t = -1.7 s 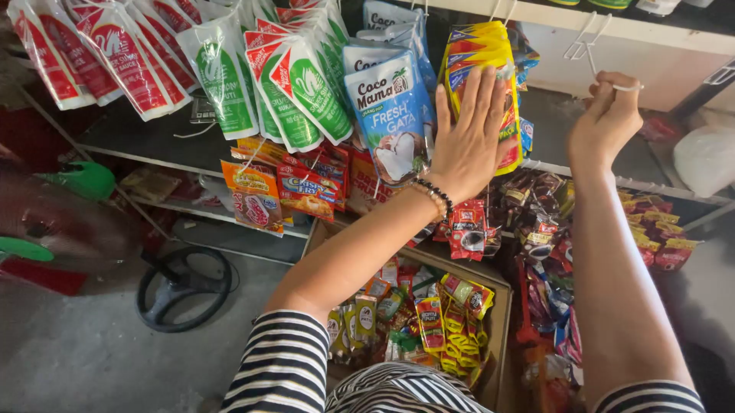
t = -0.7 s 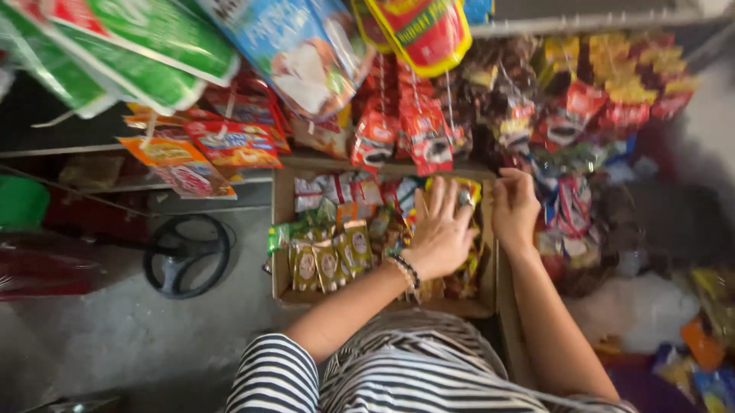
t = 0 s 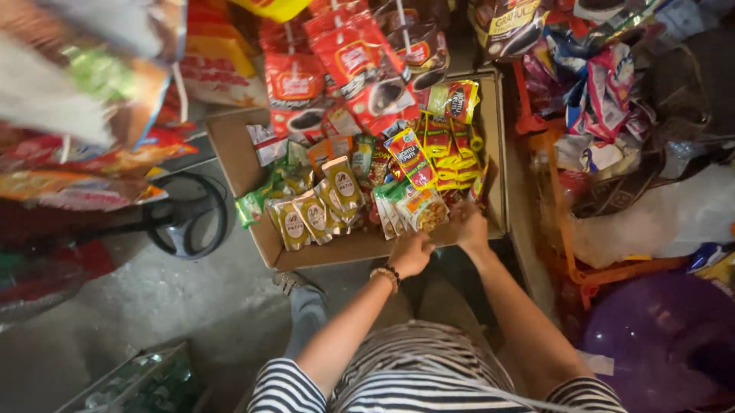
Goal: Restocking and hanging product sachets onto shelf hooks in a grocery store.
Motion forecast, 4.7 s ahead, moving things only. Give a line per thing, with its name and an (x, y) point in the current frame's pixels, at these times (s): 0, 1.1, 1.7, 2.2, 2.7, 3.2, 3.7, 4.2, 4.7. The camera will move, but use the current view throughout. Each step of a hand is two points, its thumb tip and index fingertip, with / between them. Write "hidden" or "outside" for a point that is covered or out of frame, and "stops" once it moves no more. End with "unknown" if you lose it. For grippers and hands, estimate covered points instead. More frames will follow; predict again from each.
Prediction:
red and yellow Datu Puti sachet: (410, 158) (388, 221) (433, 214) (487, 107) hidden hidden hidden hidden hidden
left hand: (433, 246)/(428, 240) (391, 207)/(391, 203) (421, 190)/(421, 189) (499, 37)/(495, 30) unknown
right hand: (453, 212)/(458, 204) (413, 240)/(410, 242) (450, 246)/(448, 246) (500, 167)/(497, 148) unknown

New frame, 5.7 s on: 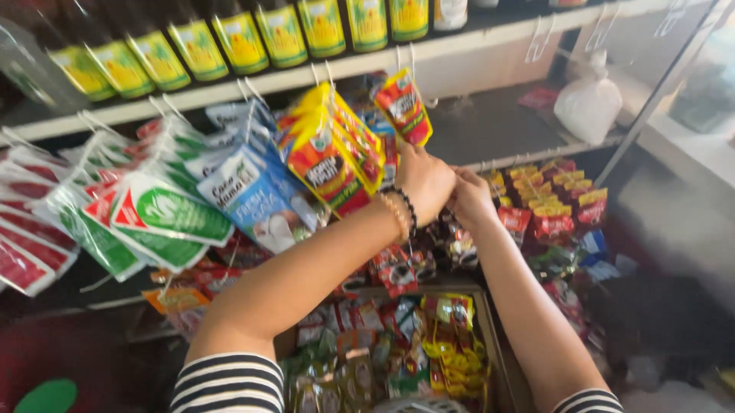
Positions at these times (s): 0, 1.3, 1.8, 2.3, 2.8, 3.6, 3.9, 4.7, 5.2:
red and yellow Datu Puti sachet: hidden hidden hidden (445, 360) (442, 400) (431, 377) (424, 316) (419, 169) (415, 170)
left hand: (429, 190)/(429, 181) (430, 352)/(427, 359) (434, 340)/(430, 348) (443, 390)/(446, 392) (428, 384)/(436, 387) (417, 332)/(421, 335) (409, 269)/(409, 271) (403, 99)/(394, 121) (401, 109)/(394, 124)
right hand: (446, 169)/(439, 169) (449, 388)/(446, 384) (449, 403)/(445, 398) (451, 380)/(443, 385) (453, 412)/(447, 412) (452, 393)/(445, 387) (453, 321)/(442, 316) (451, 164)/(434, 171) (440, 166)/(430, 174)

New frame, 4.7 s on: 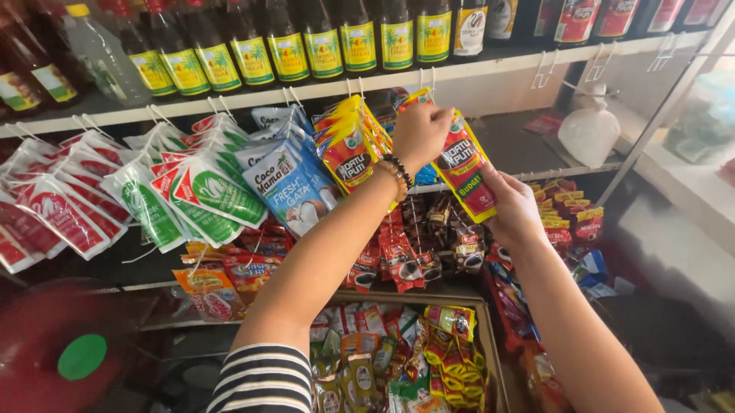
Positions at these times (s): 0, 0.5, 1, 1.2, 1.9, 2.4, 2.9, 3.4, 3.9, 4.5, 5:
red and yellow Datu Puti sachet: (465, 166) (460, 168) (451, 151) (442, 136) (434, 118) (422, 137) stops
red and yellow Datu Puti sachet: hidden hidden hidden hidden hidden hidden hidden hidden hidden (464, 380) (455, 407)
left hand: (453, 108)/(442, 127) (449, 117)/(440, 130) (447, 159)/(454, 129) (444, 144)/(449, 119) (443, 144)/(442, 114) (468, 218)/(470, 199) (470, 334)/(487, 320) (450, 388)/(452, 375) (456, 383)/(455, 356) outside/(460, 406) (448, 403)/outside
right hand: (491, 165)/(474, 171) (479, 168)/(468, 176) (458, 152)/(450, 159) (455, 139)/(449, 149) (447, 153)/(452, 144) (477, 201)/(476, 187) (490, 322)/(493, 316) (470, 388)/(471, 384) outside/(459, 406) (472, 405)/(464, 406) outside

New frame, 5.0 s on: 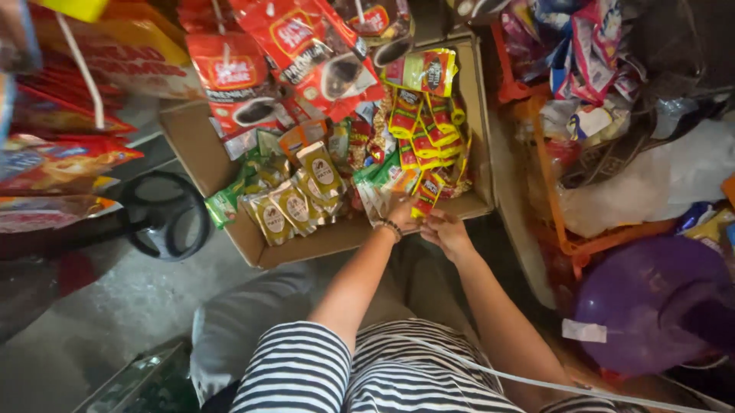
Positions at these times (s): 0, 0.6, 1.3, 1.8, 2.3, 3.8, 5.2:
red and yellow Datu Puti sachet: (427, 193) (429, 223) (404, 221) (350, 118) hidden hidden hidden
left hand: (420, 191)/(422, 198) (431, 231)/(429, 236) (392, 158)/(391, 154) unknown
right hand: (430, 221)/(429, 212) (436, 217)/(424, 227) (423, 228)/(424, 198) (416, 121)/(411, 63) unknown

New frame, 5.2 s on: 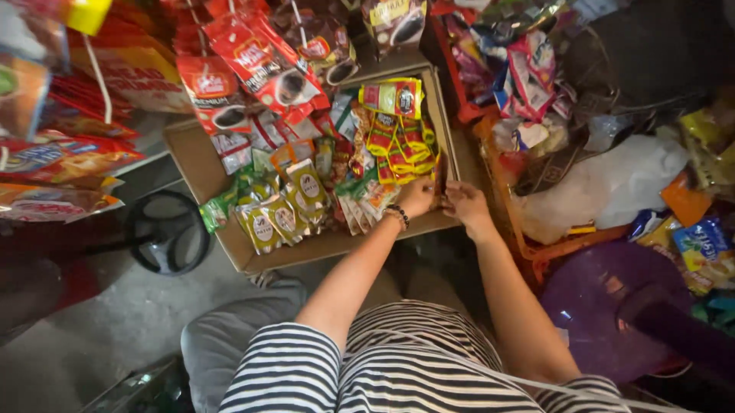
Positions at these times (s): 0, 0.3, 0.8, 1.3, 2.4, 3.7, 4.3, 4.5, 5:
red and yellow Datu Puti sachet: hidden hidden (449, 182) (433, 197) (394, 170) hidden outside outside hidden
left hand: (437, 192)/(436, 189) (445, 184)/(441, 169) (440, 192)/(446, 189) (412, 172)/(411, 175) (390, 116)/(399, 107) unknown
right hand: (450, 190)/(446, 185) (456, 217)/(452, 195) (449, 212)/(452, 193) (434, 227)/(433, 215) (424, 181)/(424, 173) outside outside outside outside

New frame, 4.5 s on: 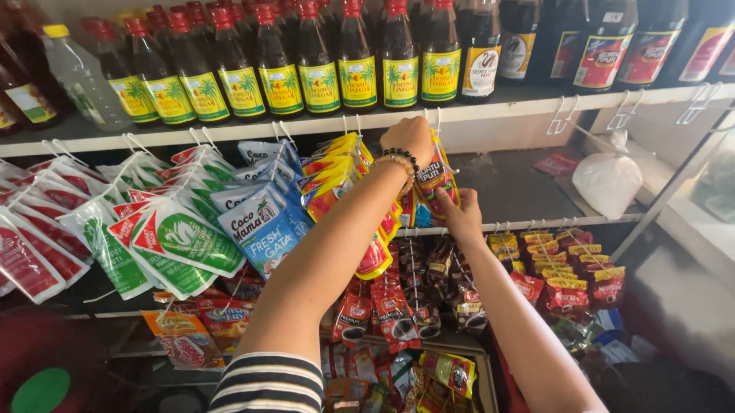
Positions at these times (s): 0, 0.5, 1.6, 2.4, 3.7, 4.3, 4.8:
red and yellow Datu Puti sachet: (434, 178) (415, 152) stops
red and yellow Datu Puti sachet: hidden hidden (440, 385) (453, 395) outside (488, 399) (470, 240)
left hand: (425, 140)/(421, 137) (451, 209)/(445, 196) outside outside outside (462, 363)/(467, 358) (447, 184)/(447, 188)
right hand: (440, 190)/(452, 193) (460, 218)/(467, 216) outside outside outside outside (512, 278)/(503, 289)

